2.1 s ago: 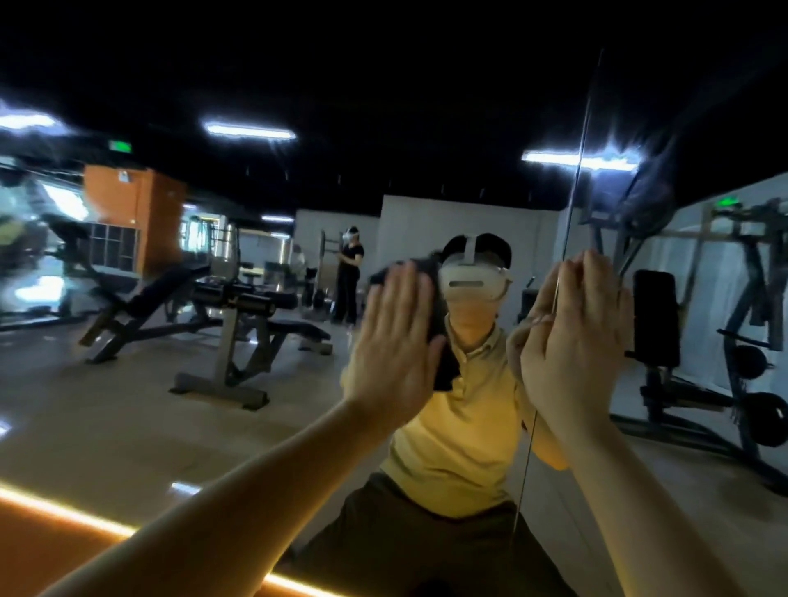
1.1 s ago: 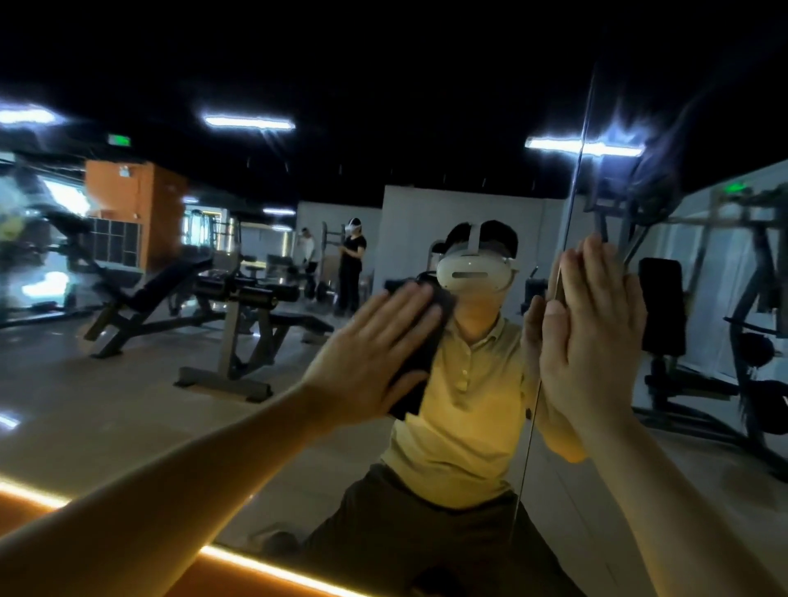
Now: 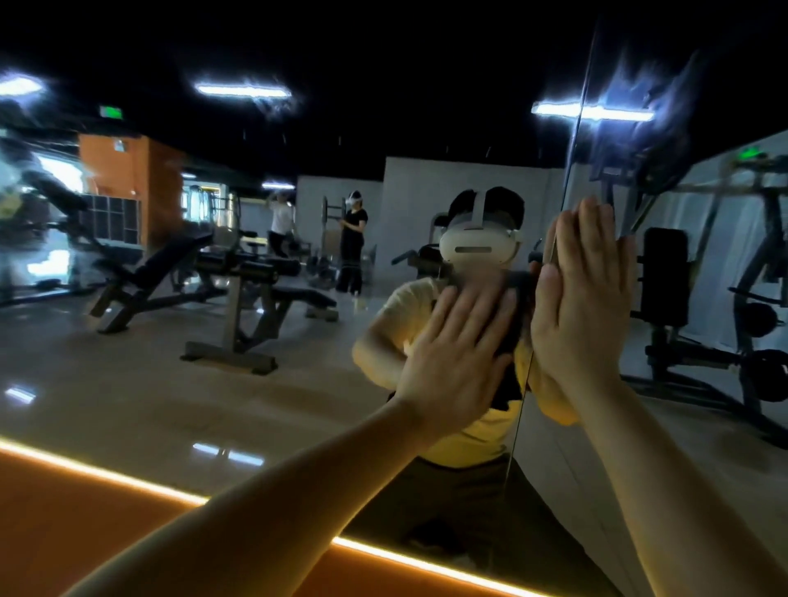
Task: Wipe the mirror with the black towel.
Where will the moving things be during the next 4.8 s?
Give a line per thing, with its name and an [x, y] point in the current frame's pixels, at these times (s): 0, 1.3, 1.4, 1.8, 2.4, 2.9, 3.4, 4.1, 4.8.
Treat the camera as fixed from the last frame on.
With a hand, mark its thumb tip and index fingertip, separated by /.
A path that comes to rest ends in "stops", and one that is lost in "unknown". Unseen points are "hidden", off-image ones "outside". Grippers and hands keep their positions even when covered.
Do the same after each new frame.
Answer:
black towel: [484, 335] [482, 367] [545, 406] [480, 403] [581, 442] [717, 470] [591, 242] [636, 167] outside
left hand: [504, 348]/[501, 286] [508, 380]/[478, 323] [573, 428]/[553, 367] [497, 419]/[489, 357] [598, 472]/[625, 418] [756, 508]/[780, 440] [627, 249]/[584, 187] [684, 154]/[609, 101] outside
right hand: [557, 262]/[576, 211] [648, 386]/[658, 331] [661, 400]/[659, 345] [658, 402]/[661, 348] [729, 388]/[724, 332] outside outside outside outside

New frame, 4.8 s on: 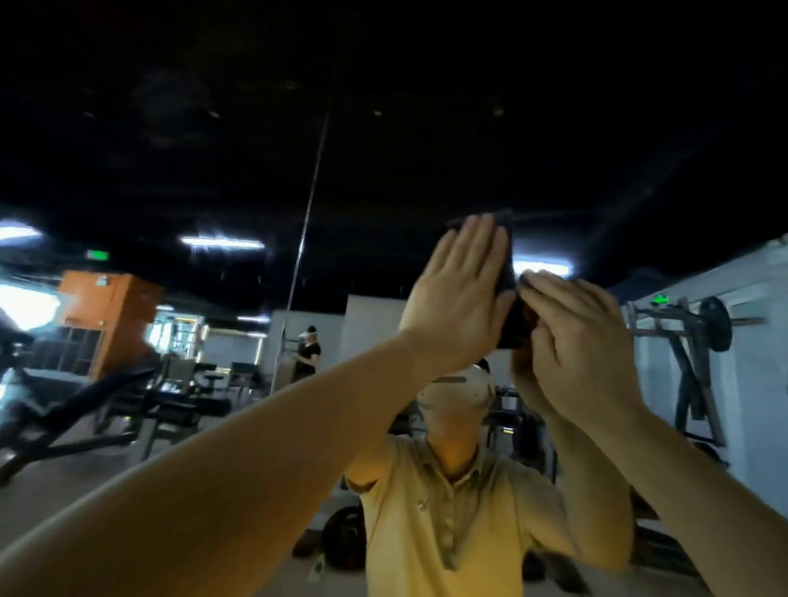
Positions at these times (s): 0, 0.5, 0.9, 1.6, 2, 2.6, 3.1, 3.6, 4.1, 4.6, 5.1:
black towel: [485, 283] [452, 220] [496, 276] [516, 361] [452, 426] [477, 465] [433, 488] [344, 528] [437, 584] [376, 588] outside
left hand: [510, 289]/[494, 232] [485, 216]/[447, 168] [532, 285]/[513, 222] [548, 374]/[540, 305] [493, 440]/[450, 368] [505, 481]/[479, 411] [446, 495]/[432, 431] [372, 535]/[335, 466] outside/[458, 513] outside/[391, 521] outside
right hand: [540, 316]/[527, 282] [588, 275]/[570, 244] [676, 301]/[667, 265] [667, 332]/[663, 280] [697, 472]/[679, 413] [695, 488]/[679, 423] [701, 490]/[685, 428] [683, 492]/[683, 430] [629, 544]/[627, 475] [621, 553]/[623, 478] outside

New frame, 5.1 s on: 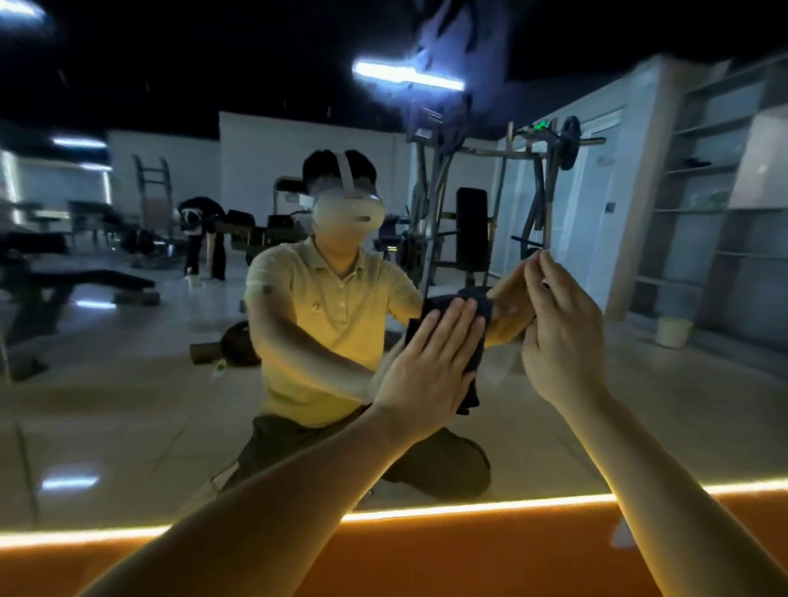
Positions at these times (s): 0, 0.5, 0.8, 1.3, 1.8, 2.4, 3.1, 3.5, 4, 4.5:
black towel: [446, 347] [312, 217] [540, 208] [394, 69] outside outside [294, 0] [479, 113] [424, 88] outside
left hand: [471, 364]/[471, 310] [346, 218]/[288, 165] [563, 226]/[556, 162] [430, 62]/outside outside outside outside [513, 130]/[501, 54] [458, 101]/[423, 27] outside
right hand: [530, 314]/[536, 264] [554, 230]/[558, 189] [626, 201]/[603, 160] [576, 154]/[577, 112] [603, 66]/[617, 13] [614, 78]/[651, 24] [612, 78]/[657, 27] [604, 81]/[653, 26] [612, 139]/[645, 91] [753, 123]/[768, 76]

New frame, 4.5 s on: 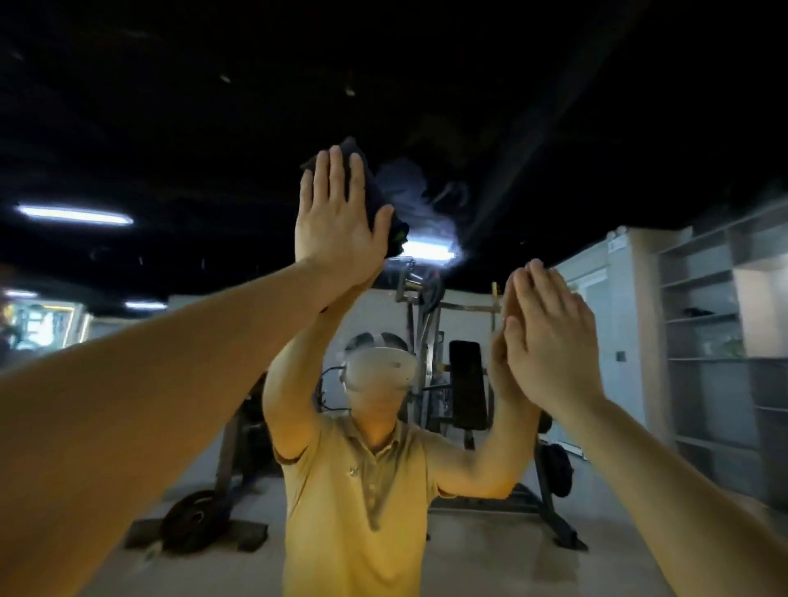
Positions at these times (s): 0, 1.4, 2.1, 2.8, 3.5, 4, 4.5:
black towel: [355, 203] [229, 364] [222, 430] [203, 593] [307, 595] outside outside
left hand: [384, 205]/[350, 157] [258, 363]/[201, 323] [250, 428]/[189, 390] [242, 585]/[195, 520] outside/[294, 527] outside/[543, 554] outside/[434, 540]
right hand: [515, 312]/[523, 270] [501, 421]/[515, 369] [502, 486]/[505, 424] [521, 596]/[528, 525] outside/[639, 524] outside/[638, 525] [614, 594]/[631, 523]

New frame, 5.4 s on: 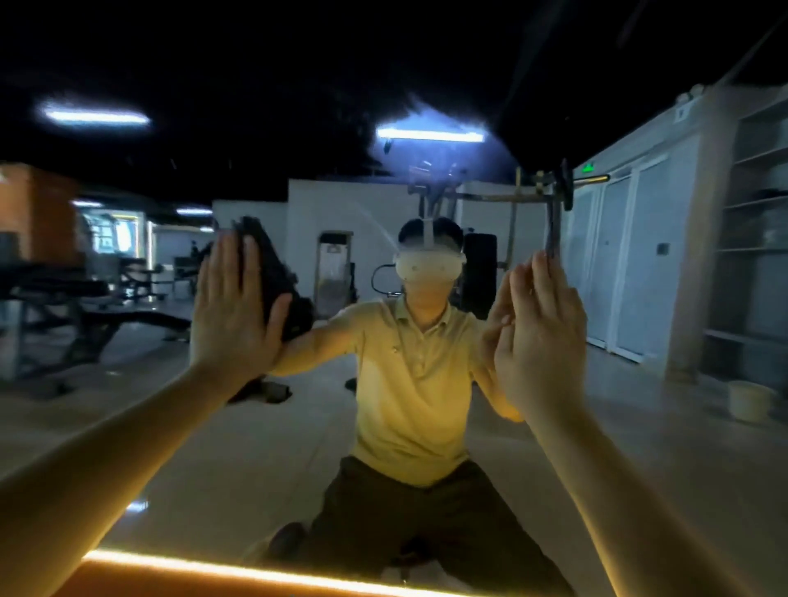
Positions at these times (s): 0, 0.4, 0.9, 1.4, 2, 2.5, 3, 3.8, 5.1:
black towel: [256, 283] [484, 274] [447, 201] [421, 90] [496, 27] [341, 125] [536, 213] [586, 408] [688, 458]
left hand: [288, 290]/[248, 239] [514, 295]/[499, 231] [483, 212]/[451, 154] [462, 92]/[417, 29] [535, 28]/outside [374, 122]/[335, 69] [566, 213]/[561, 153] [611, 437]/[618, 375] [711, 485]/[721, 419]
right hand: [515, 309]/[524, 268] [544, 279]/[543, 236] [508, 234]/[511, 192] [563, 181]/[574, 128] [583, 182]/[602, 134] [584, 177]/[604, 131] [593, 179]/[604, 131] [642, 382]/[667, 315] outside

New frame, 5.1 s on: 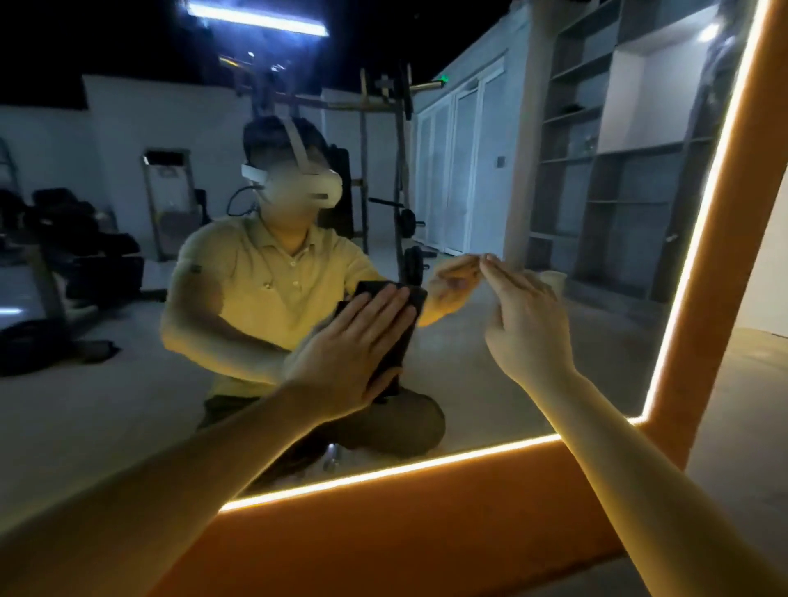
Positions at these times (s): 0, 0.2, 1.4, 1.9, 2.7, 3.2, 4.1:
black towel: [379, 335] [236, 285] [419, 170] [497, 33] outside outside outside
left hand: [399, 355]/[403, 294] [272, 298]/[232, 228] [445, 186]/[432, 116] [531, 45]/outside outside outside outside
right hand: [495, 305]/[488, 256] [500, 260]/[506, 212] [541, 198]/[535, 161] [548, 112]/[556, 71] [558, 24]/outside [528, 5]/outside outside

